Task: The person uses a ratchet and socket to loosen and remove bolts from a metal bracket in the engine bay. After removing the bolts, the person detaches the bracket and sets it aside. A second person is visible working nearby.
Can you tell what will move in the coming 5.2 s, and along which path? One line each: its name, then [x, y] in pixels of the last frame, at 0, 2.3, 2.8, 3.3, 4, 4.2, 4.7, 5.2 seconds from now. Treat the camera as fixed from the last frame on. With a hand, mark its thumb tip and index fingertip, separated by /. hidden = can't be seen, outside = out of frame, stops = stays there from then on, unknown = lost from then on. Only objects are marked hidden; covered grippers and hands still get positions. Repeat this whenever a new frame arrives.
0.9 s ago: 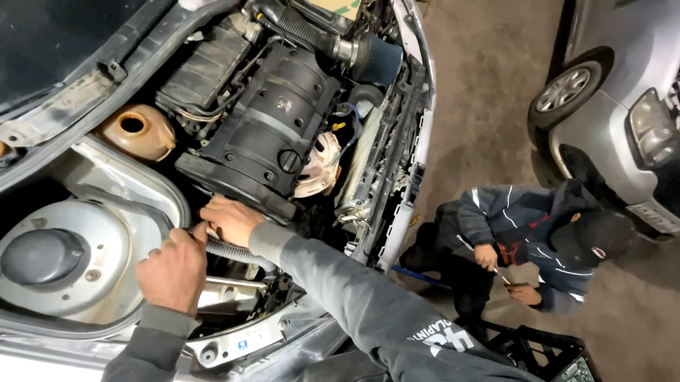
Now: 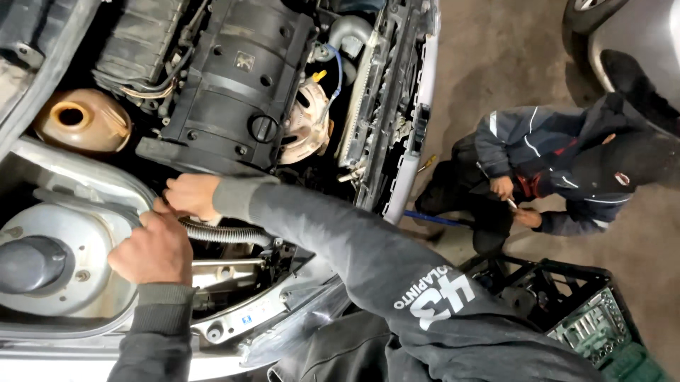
metal socket wrench: [170, 211] hidden hidden [176, 243] [161, 241] [149, 249] [157, 252] [154, 240]

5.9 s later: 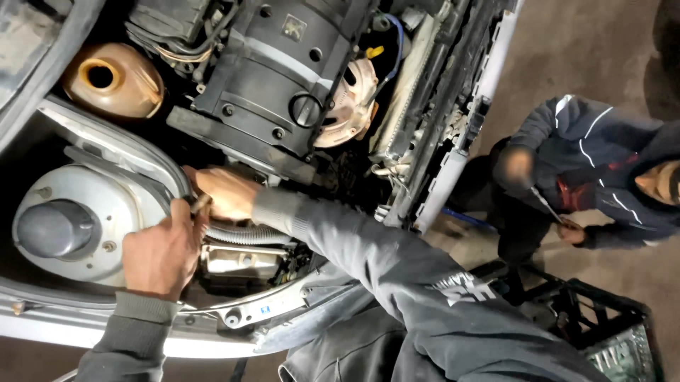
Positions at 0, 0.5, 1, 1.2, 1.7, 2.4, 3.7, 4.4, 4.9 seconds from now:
metal socket wrench: [199, 204] [188, 217] [176, 205] [185, 200] [186, 192] [195, 197] [187, 193] [192, 197] [190, 207]
left hand: [205, 216]/[179, 222] [198, 209]/[172, 239] [186, 201]/[169, 231] [192, 208]/[163, 221] [189, 190]/[173, 223] [194, 202]/[172, 224] [187, 214]/[169, 212] [187, 216]/[169, 220] [193, 204]/[172, 234]
right hand: [197, 207]/[185, 199] [205, 206]/[200, 201] [187, 189]/[193, 185] [203, 206]/[199, 198] [186, 178]/[181, 167] [186, 167]/[182, 174] [195, 211]/[180, 197] [207, 198]/[188, 186] [215, 191]/[200, 185]

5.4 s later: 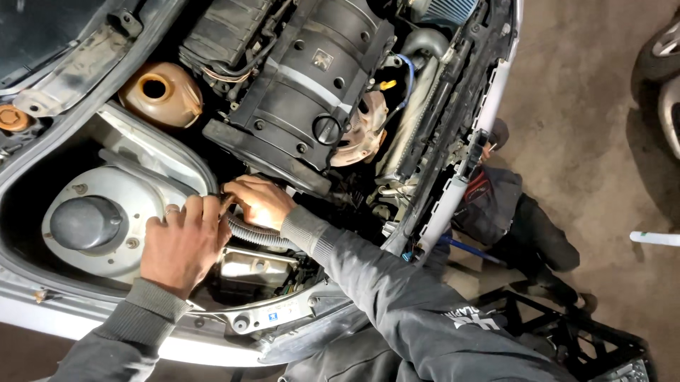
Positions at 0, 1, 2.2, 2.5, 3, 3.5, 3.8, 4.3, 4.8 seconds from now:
left hand: [226, 222]/[204, 212] [231, 204]/[211, 229] [228, 205]/[210, 222] [232, 208]/[200, 208] [235, 208]/[213, 228] [232, 200]/[215, 212] [237, 204]/[205, 210] [233, 198]/[208, 214] [229, 199]/[212, 216]
right hand: [242, 203]/[225, 187] [250, 196]/[237, 184] [243, 192]/[239, 180] [247, 199]/[231, 180] [237, 195]/[238, 195] [247, 187]/[237, 177] [243, 190]/[231, 174] [249, 187]/[243, 179] [247, 190]/[235, 178]

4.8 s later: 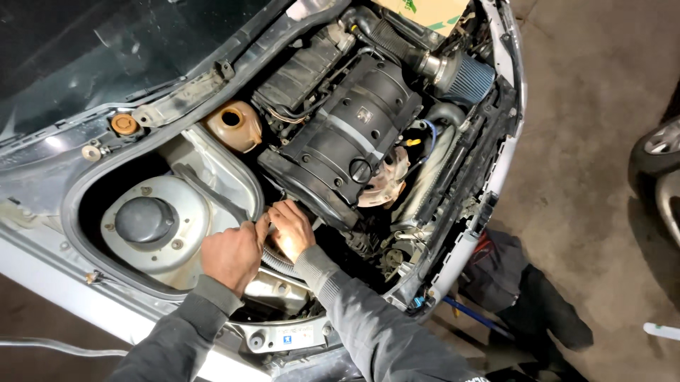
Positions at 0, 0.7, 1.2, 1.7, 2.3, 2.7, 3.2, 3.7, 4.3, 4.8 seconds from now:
metal socket wrench: [262, 223] [265, 224] [272, 222] [270, 225] [273, 223] [266, 221] [266, 224] [232, 242] [217, 254] [219, 263]
left hand: [265, 227]/[247, 241] [273, 228]/[247, 247] [268, 231]/[252, 237] [275, 238]/[250, 241] [273, 233]/[260, 228] [267, 221]/[250, 235] [271, 231]/[252, 236] [224, 247]/[215, 257] [180, 272]/[190, 273] [174, 275]/[188, 274]
right hand: [277, 224]/[270, 211] [278, 229]/[275, 214] [278, 224]/[276, 207] [280, 224]/[278, 210] [276, 218]/[277, 206] [276, 213]/[276, 210] [277, 205]/[279, 201] [281, 215]/[275, 202] [271, 213]/[263, 204] [275, 216]/[264, 212]

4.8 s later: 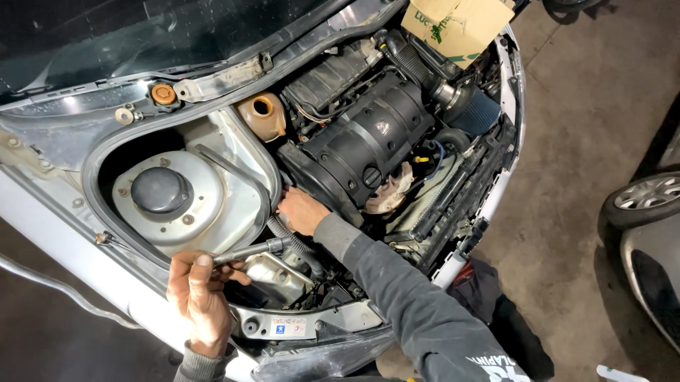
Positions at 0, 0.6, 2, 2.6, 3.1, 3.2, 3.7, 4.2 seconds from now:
metal socket wrench: [244, 253] [247, 274] [296, 257] [303, 212] [298, 224] [301, 221] stops
left hand: [202, 257]/[211, 258] [208, 273]/[217, 271] [303, 219]/[291, 210] [309, 214]/[287, 229] [301, 225]/[285, 228] [300, 219]/[290, 230] [303, 230]/[295, 222] [306, 228]/[295, 220]
right hand: [289, 215]/[279, 209] [277, 43]/[280, 38] [294, 265]/[295, 248] [309, 222]/[306, 210] [308, 227]/[294, 200] [304, 225]/[300, 205] [311, 223]/[304, 186] [318, 226]/[296, 198]

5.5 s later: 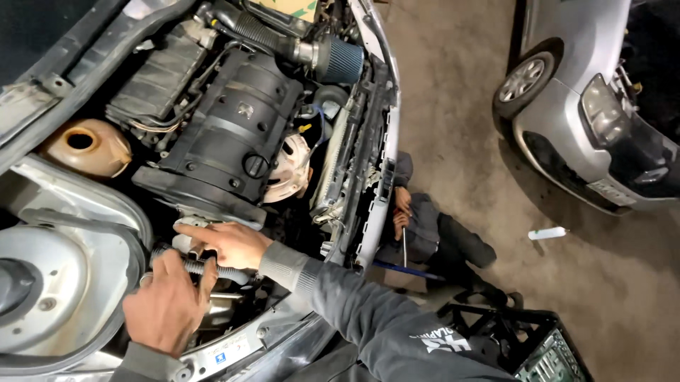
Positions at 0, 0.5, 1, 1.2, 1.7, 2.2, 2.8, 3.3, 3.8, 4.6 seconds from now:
metal socket wrench: [202, 257] [201, 251] [204, 248] [197, 251] [198, 255] [197, 257] [207, 241] [196, 246] [200, 252] [204, 254]
left hand: [206, 260]/[183, 267] [206, 251]/[183, 270] [205, 266]/[190, 260] [214, 253]/[181, 272] [211, 257]/[180, 273] [207, 258]/[179, 268] [212, 244]/[188, 253] [207, 245]/[179, 259] [205, 254]/[181, 268] [200, 280]/[194, 248]
right hand: [217, 254]/[179, 229] [218, 250]/[198, 239] [212, 251]/[198, 242] [215, 253]/[199, 245] [216, 254]/[194, 244] [210, 252]/[193, 240] [220, 240]/[216, 228] [210, 251]/[206, 238] [214, 251]/[195, 241] [212, 260]/[176, 230]

